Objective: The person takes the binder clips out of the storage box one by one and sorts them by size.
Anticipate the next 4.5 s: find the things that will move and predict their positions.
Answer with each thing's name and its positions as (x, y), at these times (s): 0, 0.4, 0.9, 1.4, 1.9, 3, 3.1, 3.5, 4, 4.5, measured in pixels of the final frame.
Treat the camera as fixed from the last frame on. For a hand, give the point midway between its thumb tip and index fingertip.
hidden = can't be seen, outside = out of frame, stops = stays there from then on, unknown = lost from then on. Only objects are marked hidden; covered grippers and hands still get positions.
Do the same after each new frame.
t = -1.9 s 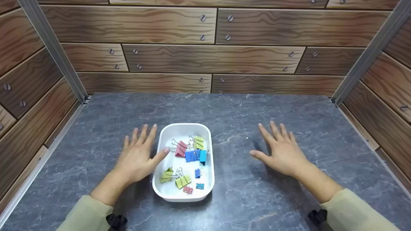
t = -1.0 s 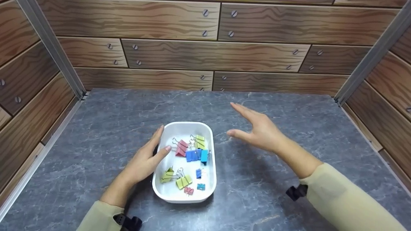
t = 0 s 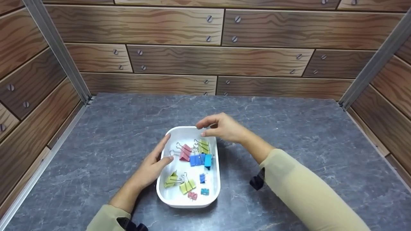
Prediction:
large yellow binder clip: (204, 147) (204, 147) (204, 147) (204, 148) (205, 151) (208, 125) (213, 121) (225, 121) (228, 126) (228, 129)
right hand: (205, 134) (202, 139) (202, 141) (202, 144) (203, 146) (215, 115) (220, 112) (234, 112) (236, 117) (235, 120)

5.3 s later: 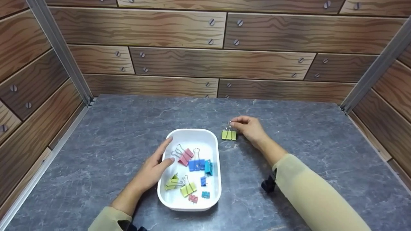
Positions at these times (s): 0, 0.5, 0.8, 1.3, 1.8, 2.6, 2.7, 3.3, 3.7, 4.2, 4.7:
right hand: (236, 126) (237, 127) (241, 124) (239, 116) (215, 125) (194, 139) (193, 140) (189, 145) (187, 146) (185, 148) (184, 150)

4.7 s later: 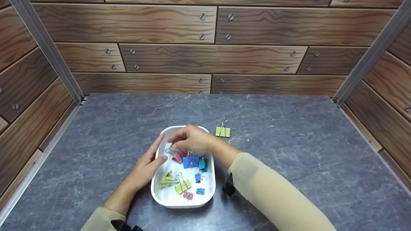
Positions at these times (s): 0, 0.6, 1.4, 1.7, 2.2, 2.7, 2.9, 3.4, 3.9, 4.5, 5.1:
large pink binder clip: (179, 155) (179, 155) (177, 151) (178, 147) (184, 137) (210, 119) (224, 116) (241, 117) (246, 122) (246, 127) (246, 131)
right hand: (178, 147) (178, 148) (179, 142) (180, 138) (187, 128) (216, 109) (230, 105) (246, 107) (252, 112) (252, 117) (251, 121)

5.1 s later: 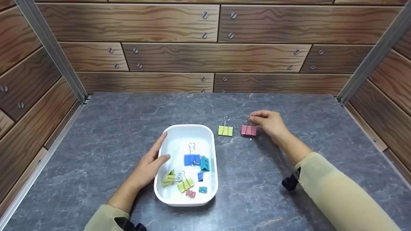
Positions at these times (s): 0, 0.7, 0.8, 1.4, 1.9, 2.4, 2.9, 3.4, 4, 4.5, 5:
right hand: (254, 120) (253, 123) (253, 123) (253, 124) (258, 114) (239, 111) (214, 123) (203, 135) (198, 142) (197, 146) (198, 149)

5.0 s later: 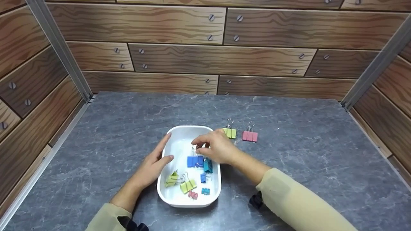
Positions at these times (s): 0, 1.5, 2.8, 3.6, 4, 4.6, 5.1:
large blue binder clip: (195, 161) (194, 157) (215, 139) (260, 125) (269, 129) (270, 134) (271, 136)
right hand: (201, 150) (201, 149) (224, 130) (268, 115) (277, 119) (278, 123) (279, 126)

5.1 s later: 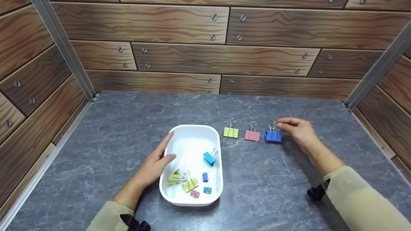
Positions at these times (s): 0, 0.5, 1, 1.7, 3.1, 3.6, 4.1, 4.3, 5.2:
right hand: (281, 125) (280, 127) (279, 128) (284, 125) (218, 140) (196, 163) (193, 172) (193, 174) (194, 178)

